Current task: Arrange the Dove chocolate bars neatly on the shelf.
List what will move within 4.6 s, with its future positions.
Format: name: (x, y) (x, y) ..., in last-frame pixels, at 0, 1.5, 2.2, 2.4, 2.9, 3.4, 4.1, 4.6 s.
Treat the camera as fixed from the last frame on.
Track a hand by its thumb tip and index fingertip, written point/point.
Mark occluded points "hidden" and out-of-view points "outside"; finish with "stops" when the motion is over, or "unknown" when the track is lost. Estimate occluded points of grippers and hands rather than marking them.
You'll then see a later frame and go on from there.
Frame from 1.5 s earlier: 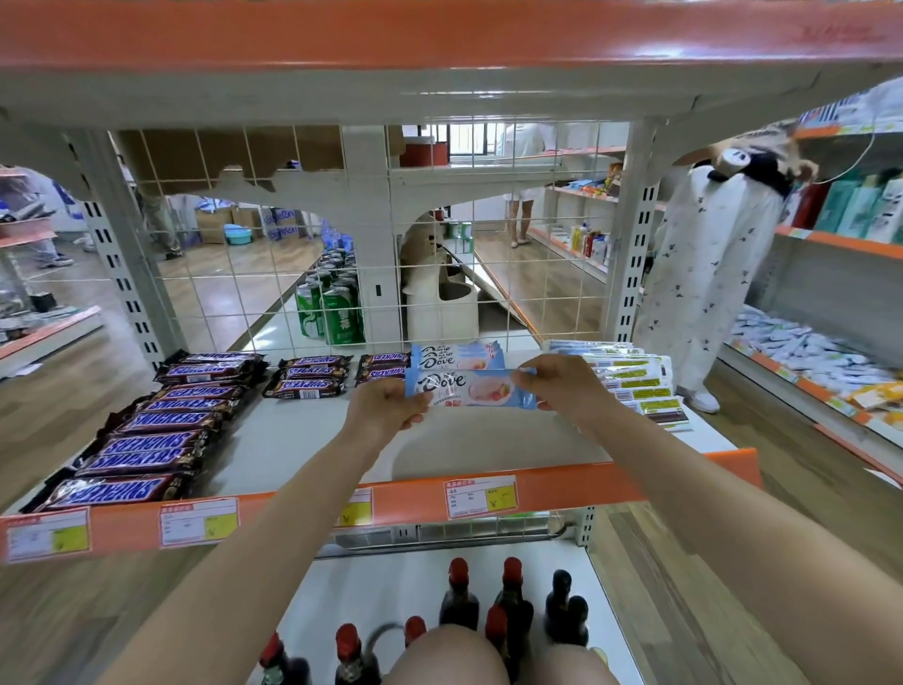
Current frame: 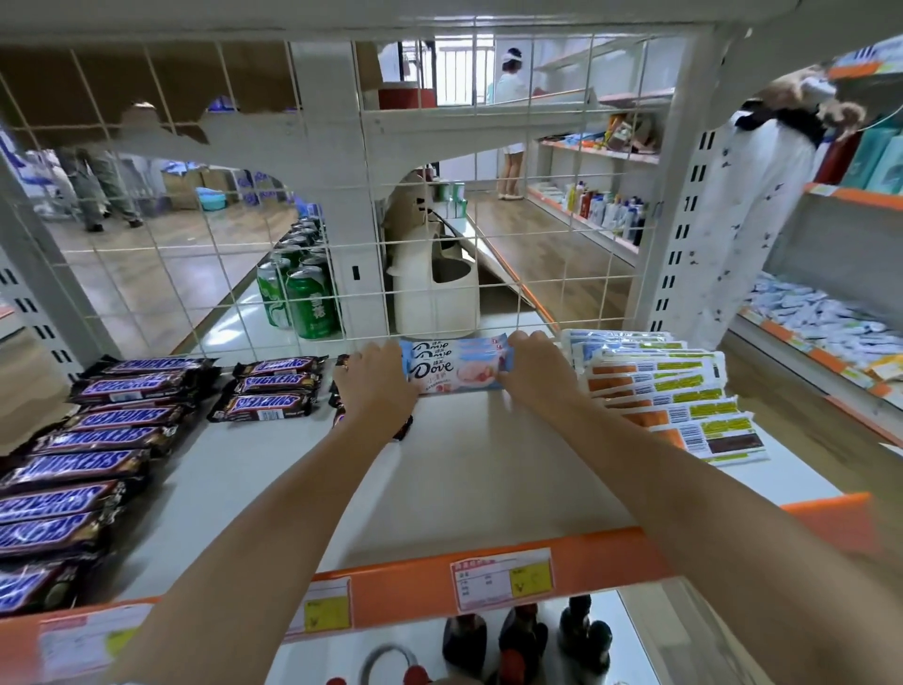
white and brown Dove chocolate bar: (704, 442) (685, 441) (654, 432) (653, 431) (644, 386) (544, 375) (476, 379) (488, 383)
left hand: (420, 376)/(390, 352) (681, 446)/(646, 407) (634, 432)/(600, 400) (619, 430)/(586, 398) (596, 408)/(564, 370) (498, 440)/(478, 363) (422, 423)/(410, 364) (438, 431)/(424, 373)
right hand: (491, 370)/(510, 340) (752, 456)/(736, 408) (741, 457)/(712, 423) (730, 465)/(705, 420) (700, 411)/(688, 366) (608, 412)/(594, 365) (512, 418)/(500, 338) (523, 427)/(526, 344)

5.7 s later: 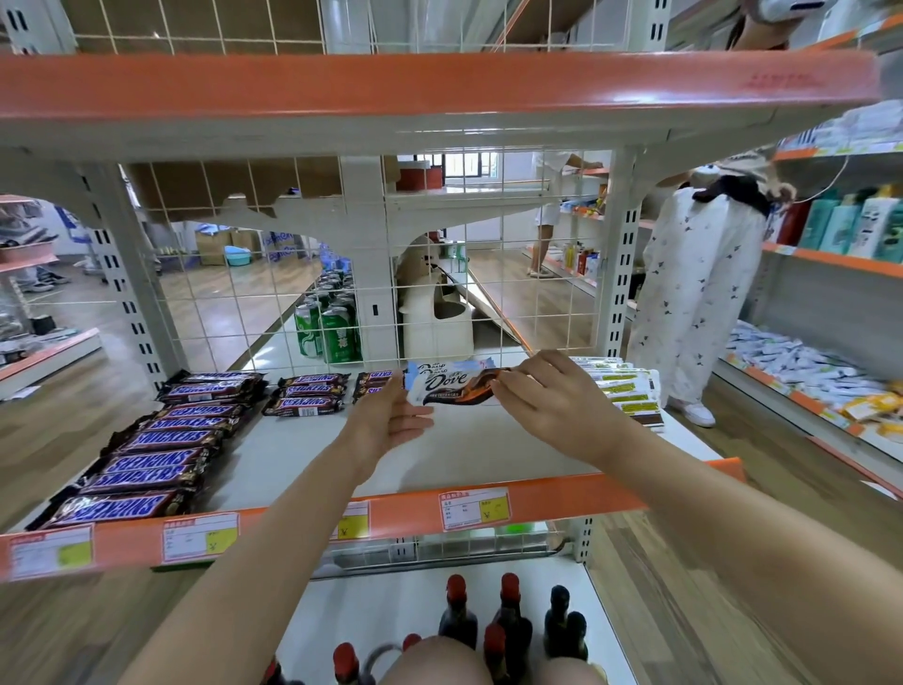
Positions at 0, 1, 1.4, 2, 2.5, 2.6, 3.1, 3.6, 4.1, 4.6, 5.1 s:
white and brown Dove chocolate bar: (629, 417) (629, 417) (629, 417) (629, 417) (629, 417) (629, 417) (629, 417) (629, 417) (612, 418) (605, 416) (603, 414)
left hand: (406, 375)/(418, 395) (414, 394)/(414, 400) (421, 399)/(416, 412) (425, 391)/(402, 410) (418, 387)/(408, 400) (419, 388)/(408, 401) (419, 381)/(405, 364) (506, 398)/(486, 375) (567, 426)/(544, 412) (552, 418)/(527, 400) (542, 413)/(522, 391)
right hand: (517, 376)/(504, 378) (503, 380)/(524, 394) (505, 374)/(509, 383) (497, 376)/(506, 385) (479, 378)/(492, 375) (480, 380)/(491, 377) (484, 374)/(494, 358) (536, 393)/(540, 369) (640, 429)/(643, 410) (643, 419)/(624, 406) (638, 425)/(618, 401)

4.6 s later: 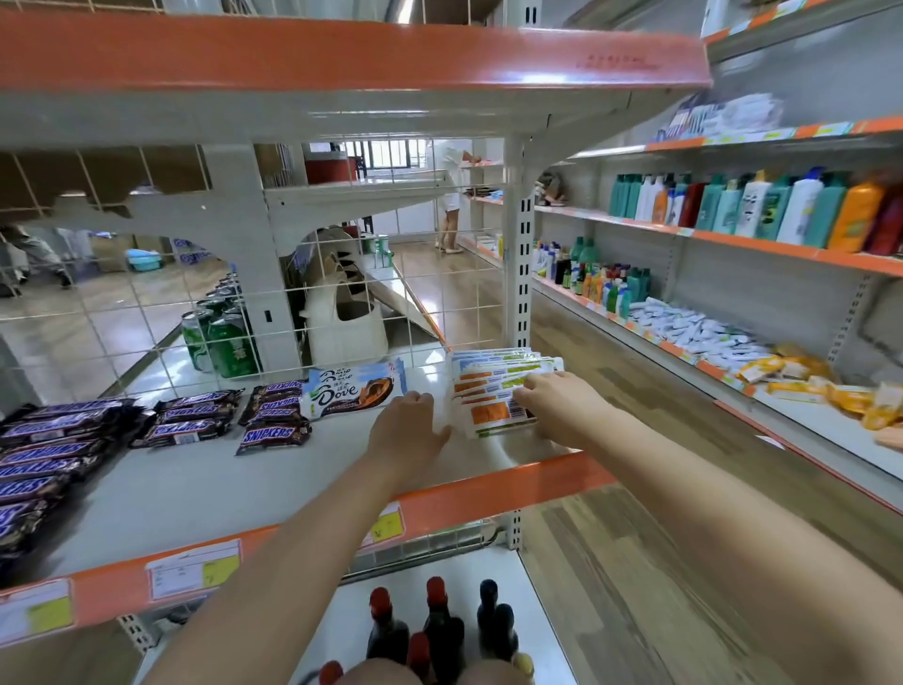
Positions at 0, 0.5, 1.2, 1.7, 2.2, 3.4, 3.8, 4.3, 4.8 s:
white and brown Dove chocolate bar: (505, 411) (505, 410) (413, 396) (367, 406) (371, 409) (364, 403) (368, 406) (364, 410) (357, 421)
left hand: (451, 419)/(429, 401) (442, 415)/(423, 393) (385, 422)/(366, 361) (317, 452)/(315, 409) (323, 467)/(315, 419) (312, 398)/(320, 408) (315, 397)/(323, 411) (314, 425)/(313, 433) (307, 427)/(298, 441)
right hand: (543, 409)/(526, 398) (539, 416)/(520, 393) (453, 410)/(436, 378) (379, 429)/(367, 377) (400, 389)/(410, 395) (432, 347)/(430, 350) (396, 389)/(399, 395) (392, 382)/(402, 387) (400, 417)/(408, 404)

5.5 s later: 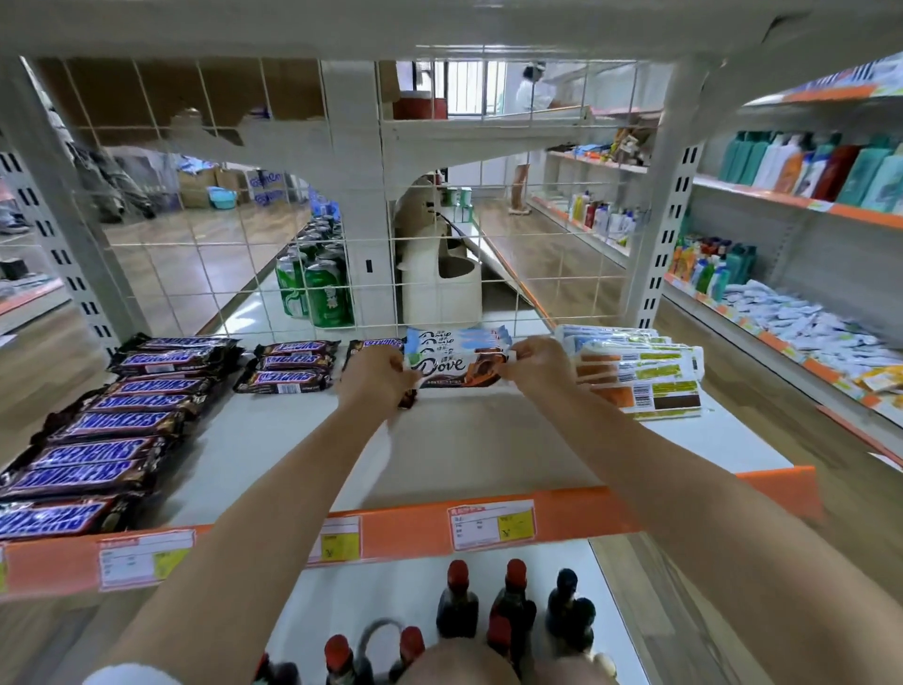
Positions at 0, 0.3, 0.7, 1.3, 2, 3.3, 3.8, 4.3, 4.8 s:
white and brown Dove chocolate bar: (648, 400) (648, 400) (648, 400) (648, 400) (637, 399) (617, 366) (557, 378) (493, 377) (504, 380)
left hand: (417, 371)/(400, 382) (422, 369)/(410, 374) (423, 367)/(406, 364) (477, 375)/(464, 354) (624, 418)/(595, 393) (594, 391)/(576, 342) (519, 404)/(517, 358) (437, 418)/(435, 366) (455, 414)/(452, 361)
right hand: (493, 362)/(505, 358) (497, 362)/(509, 354) (497, 359)/(514, 344) (537, 366)/(531, 335) (691, 416)/(686, 384) (693, 419)/(688, 388) (625, 436)/(606, 401) (542, 363)/(549, 377) (552, 367)/(558, 381)

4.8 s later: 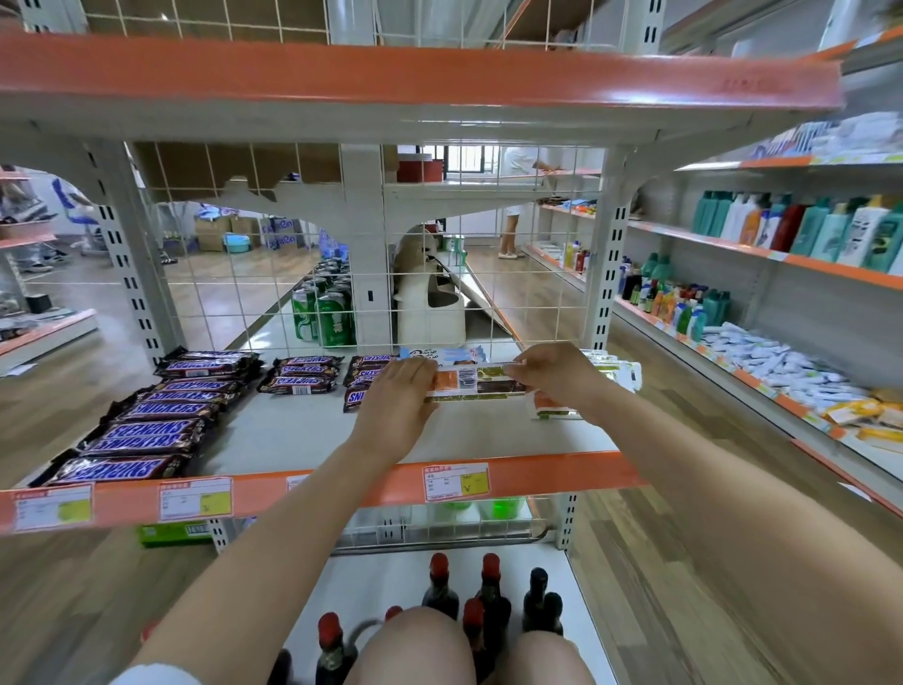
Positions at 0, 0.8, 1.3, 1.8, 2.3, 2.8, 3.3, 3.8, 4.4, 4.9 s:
white and brown Dove chocolate bar: (473, 380) (462, 388) (463, 384) (471, 385) (461, 380) (456, 388) (452, 382) stops
left hand: (432, 402)/(431, 362) (434, 389)/(434, 395) (425, 385)/(419, 380) (428, 386)/(419, 392) (423, 392)/(416, 393) (419, 387)/(409, 394) (417, 383)/(401, 397) (409, 382)/(392, 388) (409, 382)/(401, 393) (422, 375)/(414, 363)
right hand: (503, 364)/(509, 376) (519, 378)/(511, 381) (553, 333)/(544, 347) (512, 363)/(511, 371) (506, 355)/(505, 364) (494, 378)/(500, 381) (486, 377)/(491, 374) (470, 376)/(476, 373) (475, 371)/(482, 363) (478, 372)/(486, 354)

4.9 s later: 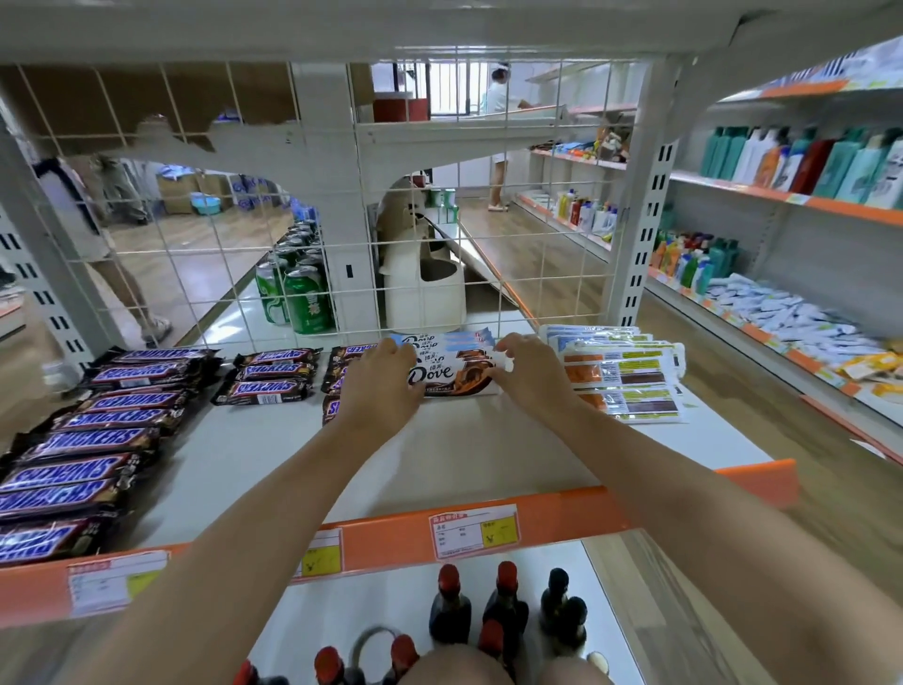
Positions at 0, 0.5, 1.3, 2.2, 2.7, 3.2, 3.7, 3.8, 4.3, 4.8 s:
white and brown Dove chocolate bar: (629, 405) (629, 405) (639, 415) (619, 404) (618, 403) (613, 382) (536, 368) (512, 375) (429, 398) (426, 401)
left hand: (421, 376)/(409, 359) (529, 399)/(503, 381) (601, 415)/(576, 401) (558, 387)/(534, 385) (560, 387)/(537, 382) (554, 393)/(528, 376) (481, 398)/(460, 341) (461, 403)/(439, 343) (382, 457)/(366, 385) (384, 418)/(371, 367)
right hand: (490, 365)/(497, 341) (585, 388)/(592, 357) (649, 417)/(647, 389) (624, 424)/(622, 385) (629, 415)/(634, 384) (673, 414)/(675, 397) (587, 392)/(587, 361) (559, 396)/(562, 368) (471, 426)/(469, 388) (484, 422)/(487, 373)

